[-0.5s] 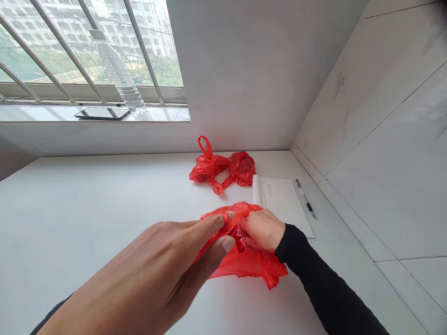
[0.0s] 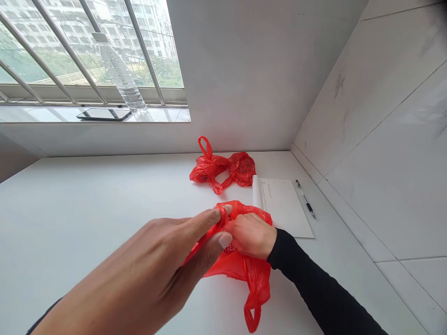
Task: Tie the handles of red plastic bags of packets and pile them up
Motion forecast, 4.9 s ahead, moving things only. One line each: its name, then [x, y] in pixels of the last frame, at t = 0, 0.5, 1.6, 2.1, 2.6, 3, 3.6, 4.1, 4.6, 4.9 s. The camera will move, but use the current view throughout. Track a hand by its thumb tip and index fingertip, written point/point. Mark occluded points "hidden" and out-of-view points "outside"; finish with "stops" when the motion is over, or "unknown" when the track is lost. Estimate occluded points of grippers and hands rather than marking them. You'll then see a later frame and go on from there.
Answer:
red plastic bag of packets: [239, 253] [236, 252] [242, 253] [248, 245] [244, 229] [234, 232] [238, 241] [234, 238] [237, 242] [234, 236]
left hand: [224, 253]/[236, 235] [225, 246]/[234, 233] [213, 259]/[229, 222] unknown
right hand: [228, 238]/[225, 237] [228, 238]/[226, 236] [249, 241]/[243, 247] [247, 214]/[241, 216] [249, 200]/[241, 201] [245, 250]/[228, 236] [266, 176]/[259, 176] [245, 201]/[240, 176] [253, 194]/[246, 189] [264, 183]/[258, 175]

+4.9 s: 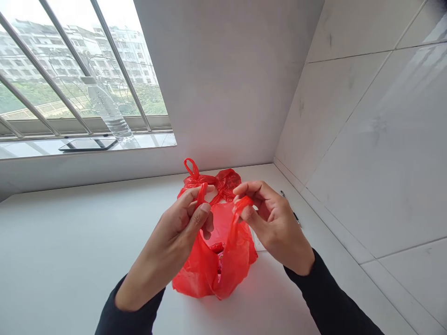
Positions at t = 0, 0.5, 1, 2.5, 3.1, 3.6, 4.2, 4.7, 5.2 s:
red plastic bag of packets: [217, 259] [226, 264] [221, 258] [225, 257] [217, 252] [223, 253] [225, 251] [226, 245] [226, 246]
left hand: [213, 205]/[217, 200] [232, 227]/[237, 206] [217, 213]/[219, 213] [225, 207]/[227, 234] [225, 226]/[215, 229] [214, 211]/[220, 203] [211, 212]/[204, 202] [200, 222]/[201, 224] unknown
right hand: [240, 206]/[235, 199] [230, 211]/[220, 214] [230, 217]/[225, 217] [236, 207]/[231, 202] [227, 209]/[216, 191] [223, 209]/[212, 210] [224, 210]/[222, 214] [232, 199]/[230, 200] [241, 196]/[239, 195]

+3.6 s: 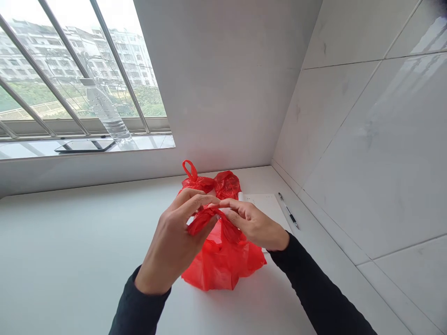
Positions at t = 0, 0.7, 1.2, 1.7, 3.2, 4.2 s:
red plastic bag of packets: [222, 255] [224, 253] [225, 248] [225, 249] [228, 252] [235, 268]
left hand: [214, 213]/[219, 205] [210, 215]/[203, 204] [199, 224]/[200, 226] unknown
right hand: [222, 211]/[211, 213] [223, 212]/[221, 216] [231, 201]/[229, 202] [239, 198]/[238, 198] [231, 241]/[223, 222] [259, 233]/[252, 244]

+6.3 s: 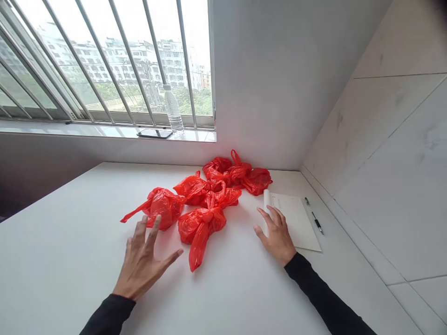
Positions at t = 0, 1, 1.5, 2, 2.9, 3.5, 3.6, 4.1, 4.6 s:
red plastic bag of packets: [202, 224] [258, 188] [270, 194] [275, 193] [292, 203] [275, 214] [276, 215] [275, 218] [276, 226]
red plastic bag of packets: [163, 207] [163, 207] [163, 207] [242, 186] [247, 185] stops
small red plastic bag of packets: [217, 168] [217, 168] [223, 161] [231, 165] stops
white notepad: [295, 220] [274, 246] [275, 246] [277, 246] [265, 252] [222, 223] [220, 217] [222, 214] [224, 214]
left hand: [174, 250]/[155, 219] [251, 196]/[241, 179] [223, 163]/[218, 159] [238, 185]/[235, 177] [259, 289]/[269, 281] [210, 252]/[217, 244] [209, 243]/[216, 237] [211, 232]/[200, 215] [216, 235]/[213, 216]
right hand: [256, 228]/[257, 214] [242, 274]/[241, 256] unknown

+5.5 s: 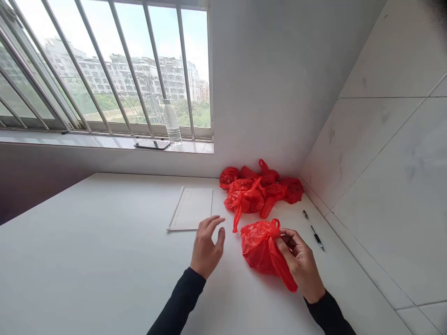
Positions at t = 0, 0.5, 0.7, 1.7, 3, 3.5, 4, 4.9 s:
red plastic bag of packets: [264, 248] [248, 251] [252, 253] [247, 234] [251, 213] [252, 226] [248, 239] [249, 236]
left hand: [219, 229]/[223, 219] [229, 233]/[235, 233] [239, 236]/[243, 223] [242, 209]/[243, 208] [247, 197]/[243, 186] [246, 211]/[243, 205] [236, 231]/[241, 227] [228, 229]/[238, 206]
right hand: [276, 240]/[273, 234] [263, 234]/[261, 236] [263, 230]/[260, 227] [259, 213]/[259, 210] [254, 210]/[247, 210] [275, 243]/[263, 244] [264, 243]/[254, 235] [237, 231]/[238, 232]

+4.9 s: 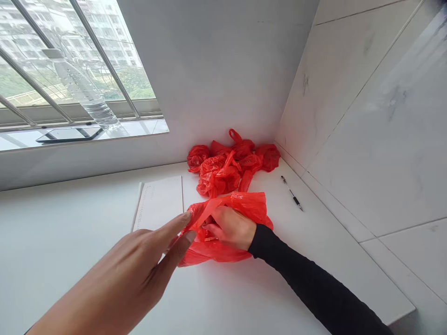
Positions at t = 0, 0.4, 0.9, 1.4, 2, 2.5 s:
small red and gold snack packet: hidden [221, 213] [216, 208] [219, 196] [219, 202] [218, 202]
left hand: [182, 247]/[194, 209] [177, 239]/[185, 205] [203, 208]/[197, 205] unknown
right hand: [210, 228]/[211, 228] [221, 215]/[221, 213] [215, 214]/[213, 205] [224, 189]/[222, 187] [222, 194]/[222, 191] [220, 200]/[222, 191]

